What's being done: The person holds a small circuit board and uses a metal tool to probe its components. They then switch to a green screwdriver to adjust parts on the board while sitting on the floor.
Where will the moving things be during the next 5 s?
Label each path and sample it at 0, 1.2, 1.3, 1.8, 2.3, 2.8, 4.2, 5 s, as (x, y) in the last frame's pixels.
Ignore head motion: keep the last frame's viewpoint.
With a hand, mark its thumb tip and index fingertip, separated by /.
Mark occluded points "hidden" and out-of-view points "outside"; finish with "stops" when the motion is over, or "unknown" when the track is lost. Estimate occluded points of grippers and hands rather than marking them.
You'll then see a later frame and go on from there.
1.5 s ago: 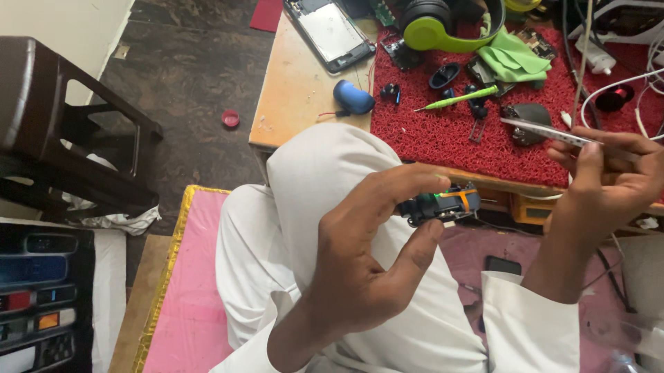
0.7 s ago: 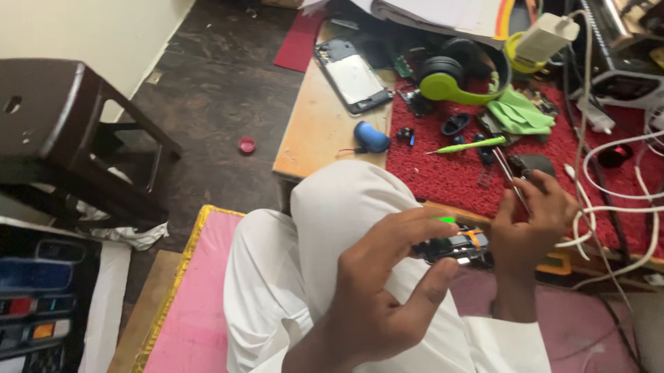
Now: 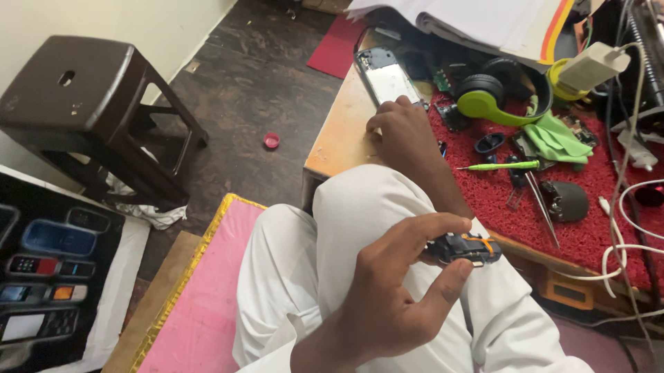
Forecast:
small blue circuit board assembly: (463, 249) (463, 248) (463, 248) (473, 255) (481, 278) (491, 298) (482, 288) (477, 273)
left hand: (463, 266)/(459, 228) (469, 261)/(458, 229) (470, 261)/(457, 230) (476, 273)/(463, 237) (487, 300)/(478, 259) (494, 333)/(488, 290) (486, 314)/(482, 270) (471, 292)/(465, 250)
right hand: (374, 136)/(370, 133) (516, 242)/(525, 224) (522, 246)/(529, 229) (538, 255)/(541, 248) (507, 302)/(520, 289) (512, 328)/(528, 302) (511, 324)/(537, 292) (490, 155)/(499, 186)

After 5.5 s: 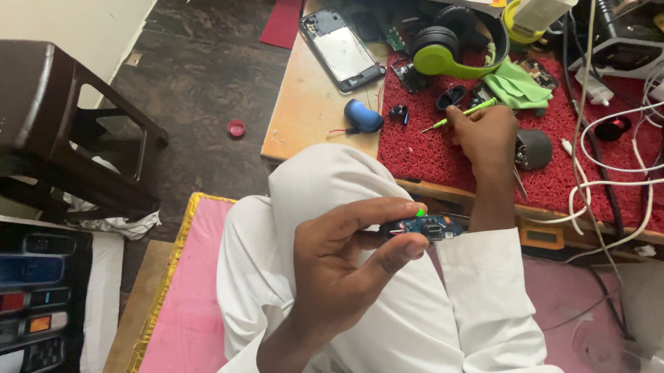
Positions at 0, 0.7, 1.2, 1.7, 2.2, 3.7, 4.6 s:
green screwdriver: (462, 114) (594, 232) (574, 232) (578, 230) (573, 223) (574, 240) (572, 231)
left hand: (414, 247)/(408, 209) (415, 244)/(412, 213) (417, 247)/(413, 213) (415, 247)/(411, 213) (417, 248)/(413, 216) (434, 251)/(419, 215) (435, 243)/(418, 209)
right hand: (452, 110)/(458, 133) (588, 226)/(560, 206) (562, 240)/(546, 233) (572, 239)/(557, 234) (561, 235)/(550, 225) (521, 227)/(530, 224) (517, 224)/(531, 221)

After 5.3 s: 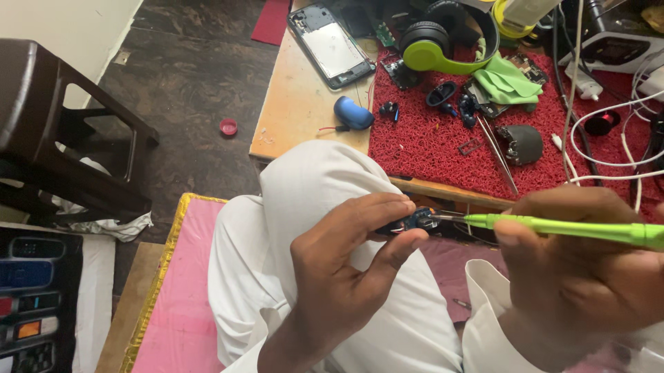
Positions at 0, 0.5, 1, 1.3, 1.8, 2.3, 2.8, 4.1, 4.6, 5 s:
small blue circuit board assembly: (410, 221) (409, 222) (384, 213) (383, 211) (380, 211) (386, 213) (385, 212) (381, 212) (387, 226) (391, 219)
green screwdriver: (560, 228) (559, 230) (530, 221) (520, 229) (512, 225) (511, 230) (504, 232) (499, 227) (506, 234) (509, 242)
left hand: (424, 238)/(405, 205) (421, 237)/(404, 208) (393, 235)/(381, 195) (385, 222)/(382, 191) (386, 220)/(381, 191) (390, 221)/(387, 194) (389, 223)/(386, 193) (387, 220)/(386, 195) (386, 225)/(391, 201) (398, 224)/(396, 203)
right hand: (504, 215)/(533, 224) (490, 224)/(567, 212) (468, 218)/(597, 190) (462, 207)/(582, 212) (457, 206)/(559, 224) (457, 226)/(559, 222) (452, 222)/(552, 226) (447, 212)/(549, 223) (469, 224)/(564, 237) (464, 242)/(497, 220)

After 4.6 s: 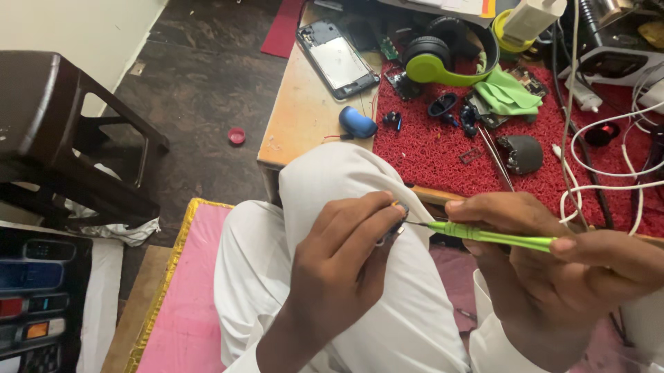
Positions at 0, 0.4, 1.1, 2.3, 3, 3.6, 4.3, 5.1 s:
small blue circuit board assembly: (390, 230) (394, 224) (411, 229) (407, 240) (333, 229) stops
green screwdriver: (503, 238) (506, 246) (530, 258) (548, 253) (347, 107) (346, 107) (350, 108) (354, 108)
left hand: (389, 230)/(394, 206) (401, 229)/(399, 208) (416, 235)/(416, 215) (410, 242)/(406, 222) (345, 232)/(336, 210) (348, 234)/(338, 212) unknown
right hand: (468, 230)/(556, 240) (464, 247)/(493, 224) (482, 233)/(574, 231) (497, 238)/(602, 229) (340, 112)/(359, 97) (339, 113)/(358, 99) (342, 113)/(363, 98) (348, 111)/(371, 95)

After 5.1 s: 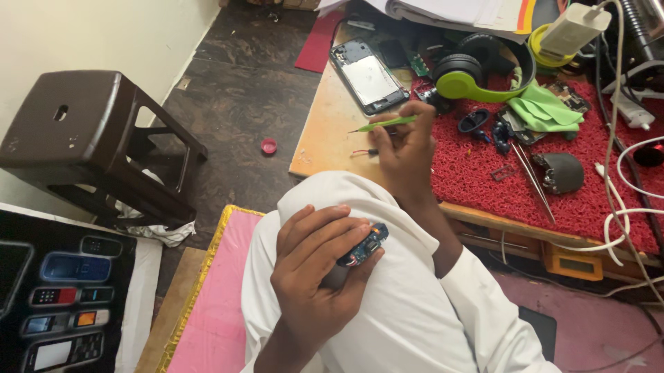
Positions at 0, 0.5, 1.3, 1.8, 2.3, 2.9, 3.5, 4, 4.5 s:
green screwdriver: (384, 124) (384, 115) (385, 119) (396, 117) (383, 117) stops

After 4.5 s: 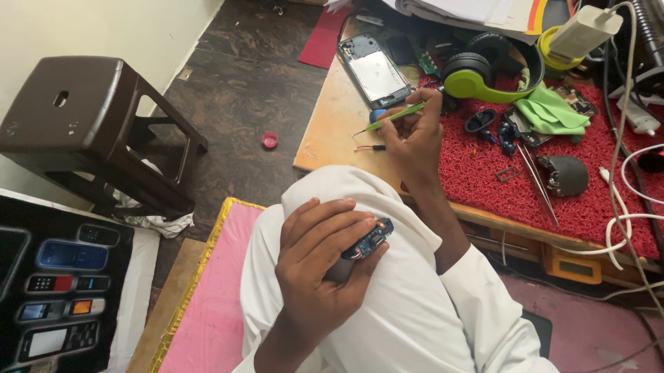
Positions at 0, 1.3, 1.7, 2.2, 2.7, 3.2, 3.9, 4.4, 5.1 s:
green screwdriver: (392, 117) (397, 117) (404, 119) (481, 155) (482, 208) (468, 211) (459, 208) stops
right hand: (385, 120)/(408, 101) (390, 119)/(414, 101) (396, 121)/(425, 101) (459, 161)/(515, 140) (459, 213)/(525, 193) (447, 217)/(513, 196) (443, 213)/(502, 192) (442, 216)/(502, 199) (441, 217)/(501, 192)

